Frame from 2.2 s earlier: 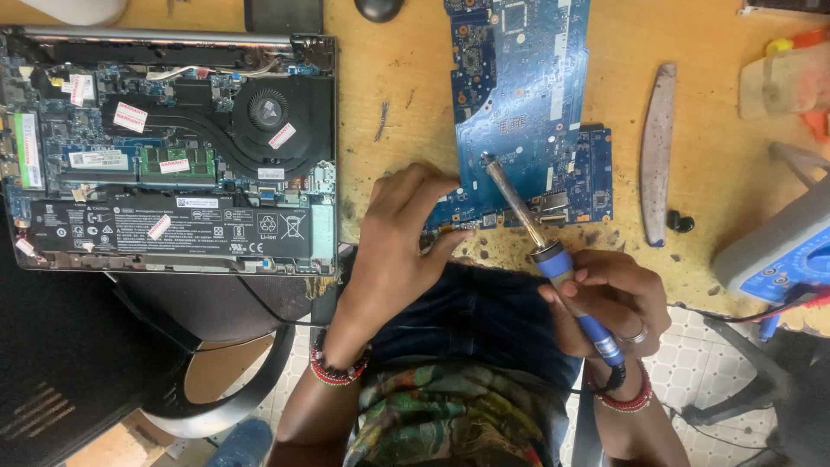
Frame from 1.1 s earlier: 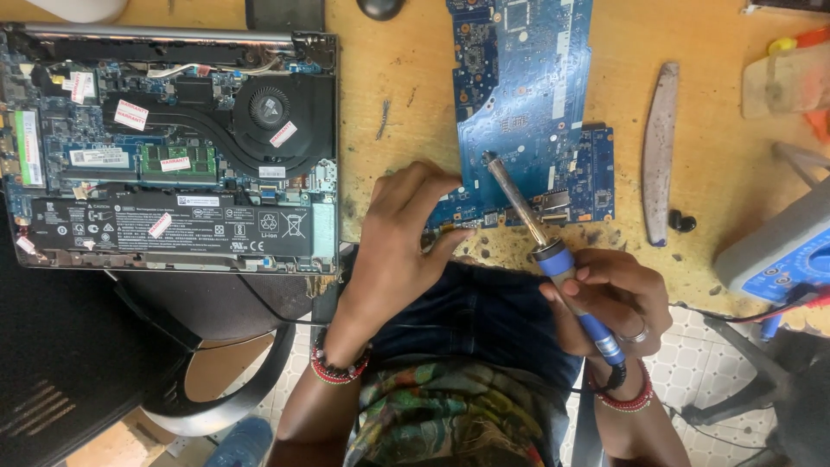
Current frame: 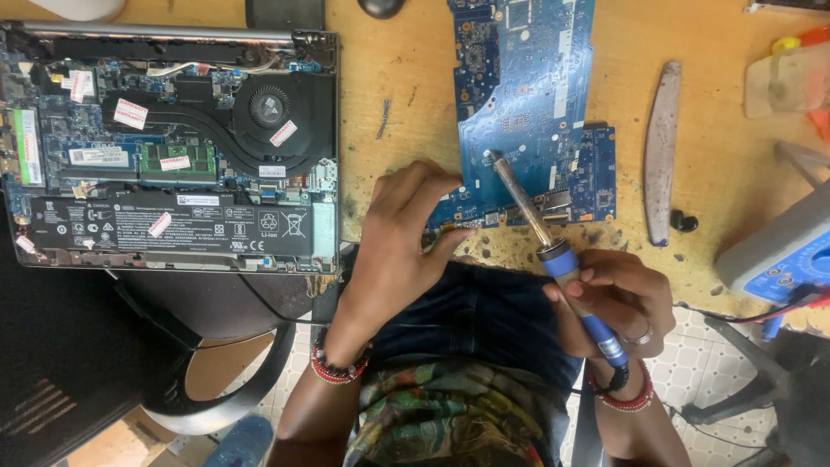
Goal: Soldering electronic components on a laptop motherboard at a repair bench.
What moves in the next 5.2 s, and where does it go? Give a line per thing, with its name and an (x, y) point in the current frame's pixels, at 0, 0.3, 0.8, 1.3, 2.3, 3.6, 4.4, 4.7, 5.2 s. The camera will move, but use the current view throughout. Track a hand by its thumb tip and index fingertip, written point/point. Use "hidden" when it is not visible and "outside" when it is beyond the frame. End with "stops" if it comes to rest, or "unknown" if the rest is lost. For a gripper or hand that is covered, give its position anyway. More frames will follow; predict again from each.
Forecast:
blue-handled soldering iron: (558, 257) (552, 256) (554, 261) (558, 259) (559, 256) (557, 257) (555, 261) (551, 261) (602, 260)
right hand: (543, 281)/(570, 288) (543, 281)/(568, 288) (542, 281)/(568, 290) (545, 282)/(573, 290) (544, 278)/(569, 284) (547, 281)/(572, 288) (540, 287)/(571, 292) (542, 285)/(570, 291) (588, 277)/(607, 296)

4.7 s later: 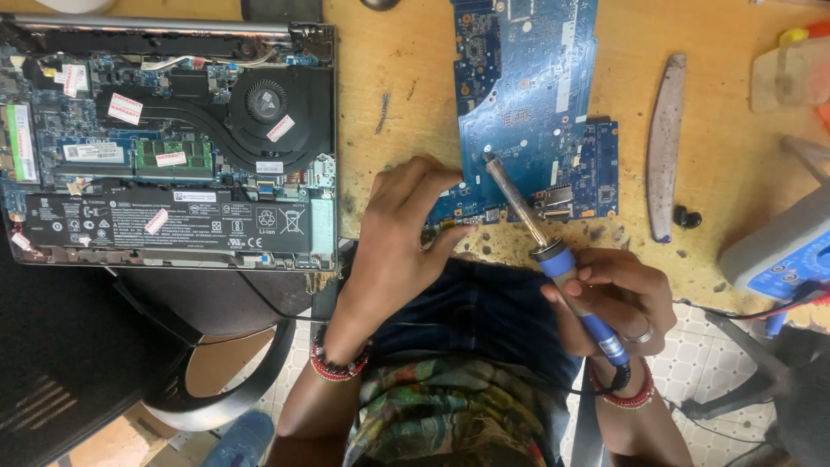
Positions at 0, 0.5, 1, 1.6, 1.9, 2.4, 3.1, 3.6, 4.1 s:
blue-handled soldering iron: (554, 257) (605, 256) (606, 255) (601, 256) (601, 255) (593, 253) stops
right hand: (545, 281)/(573, 287) (591, 273)/(610, 292) (601, 282)/(619, 290) (600, 291)/(617, 295) (597, 289)/(616, 290) (591, 285)/(599, 291) stops

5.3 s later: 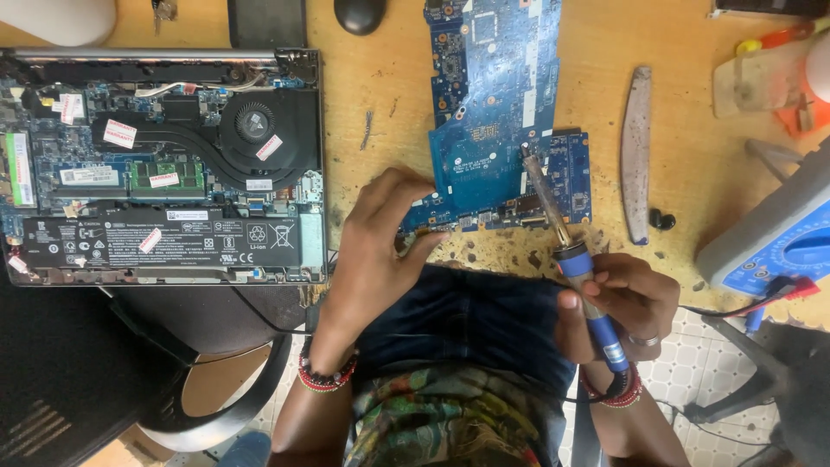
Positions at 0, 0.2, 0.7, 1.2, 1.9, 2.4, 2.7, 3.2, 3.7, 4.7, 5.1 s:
blue-handled soldering iron: (573, 258) (576, 259) (574, 259) (573, 259) (575, 257) (574, 257) (599, 262) (621, 252) (612, 250) stops
teal-blue L-shaped motherboard: (494, 119) (494, 120) (494, 120) (494, 120) (494, 121) (493, 120) (494, 121) (476, 117) (476, 118) (481, 124) (470, 112)
left hand: (451, 228)/(438, 195) (449, 229)/(437, 197) (449, 229)/(438, 195) (450, 228)/(437, 196) (449, 227)/(438, 197) (451, 228)/(438, 195) (449, 229)/(438, 195) (447, 244)/(427, 206) (447, 246)/(425, 206) (447, 254)/(423, 212) (439, 246)/(423, 193)
right hand: (571, 293)/(579, 295) (571, 291)/(591, 294) (572, 294)/(583, 293) (571, 291)/(585, 295) (572, 291)/(592, 292) (572, 286)/(581, 291) (594, 291)/(609, 301) (599, 288)/(622, 286) (595, 282)/(617, 287) (594, 279)/(606, 277) (591, 283)/(609, 272)

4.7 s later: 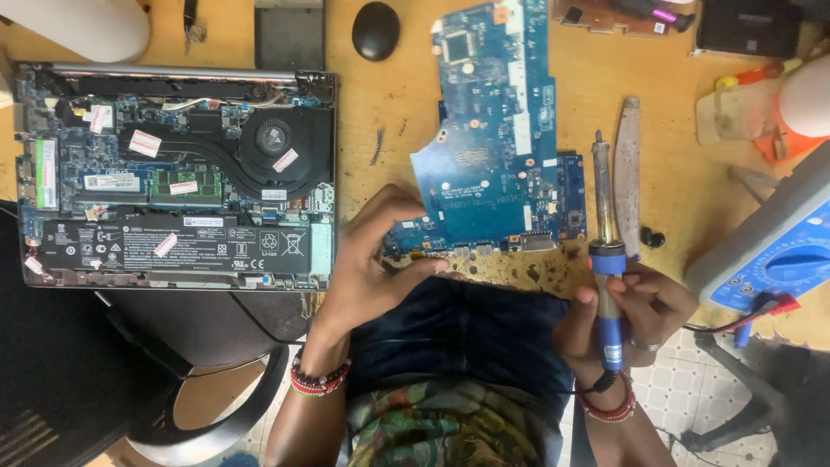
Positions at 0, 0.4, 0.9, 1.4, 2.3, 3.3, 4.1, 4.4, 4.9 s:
blue-handled soldering iron: (607, 258) (606, 260) (611, 261) (641, 231) (609, 245) (580, 264) stops
teal-blue L-shaped motherboard: (486, 143) (475, 133) (423, 131) (455, 141) (455, 133) (470, 138) stops
left hand: (452, 263)/(431, 223) (444, 257)/(430, 206) (433, 242)/(420, 185) (427, 242)/(429, 200) (439, 239)/(421, 222) (439, 236)/(426, 221) (439, 235)/(427, 218) stops
right hand: (591, 290)/(601, 289) (588, 293)/(604, 285) (587, 292)/(618, 287) (679, 258)/(664, 241) (618, 284)/(643, 266) (584, 294)/(609, 294) (583, 292)/(604, 289) (587, 293)/(606, 289) (578, 299)/(604, 291)

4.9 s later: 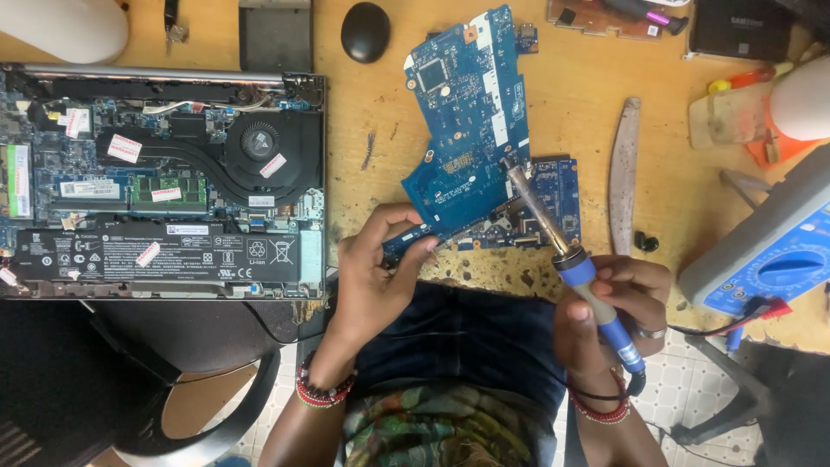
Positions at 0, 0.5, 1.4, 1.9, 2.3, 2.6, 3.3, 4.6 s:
blue-handled soldering iron: (575, 266) (575, 264) (580, 270) (596, 267) (616, 263) (664, 254) (700, 277) (627, 298)
teal-blue L-shaped motherboard: (468, 140) (466, 139) (464, 138) (454, 153) (480, 175) (478, 184) (485, 174) (485, 174)
curved grey nail file: (624, 175) (624, 175) (624, 175) (624, 175) (624, 175) (624, 175) (643, 217) (520, 204)
left hand: (431, 243)/(425, 222) (432, 242)/(426, 222) (432, 243)/(423, 222) (422, 239)/(421, 221) (437, 238)/(450, 232) (460, 238)/(453, 232) (662, 198)/(645, 201) (501, 262)/(529, 251)
right hand: (574, 307)/(600, 297) (578, 306)/(603, 296) (588, 305)/(608, 302) (595, 310)/(621, 293) (613, 304)/(633, 289) (642, 294)/(652, 278) (663, 313)/(676, 299) (638, 330)/(655, 330)

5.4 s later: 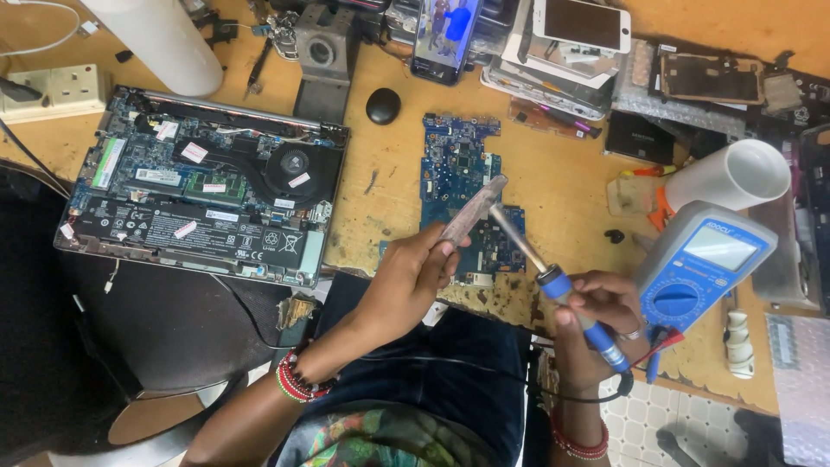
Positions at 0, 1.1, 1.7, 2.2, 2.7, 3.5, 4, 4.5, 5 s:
blue-handled soldering iron: (552, 282) (549, 293) (546, 293) (616, 274) (596, 271) (563, 253) (534, 270) (536, 292) (533, 292)
curved grey nail file: (469, 215) (472, 225) (462, 228) (460, 241) (421, 216) (379, 208) stops
left hand: (450, 249)/(471, 246) (453, 254)/(474, 256) (446, 259)/(468, 257) (442, 276)/(465, 268) (403, 242)/(419, 226) (448, 285)/(427, 227) (443, 287)/(416, 226) (450, 275)/(413, 242) (450, 273)/(414, 246)
right hand: (561, 306)/(576, 304) (561, 315)/(573, 310) (555, 311)/(569, 312) (646, 299)/(640, 292) (632, 280)/(607, 267) (580, 275)/(587, 267) (520, 282)/(549, 290) (541, 307)/(558, 314) (540, 303)/(554, 313)

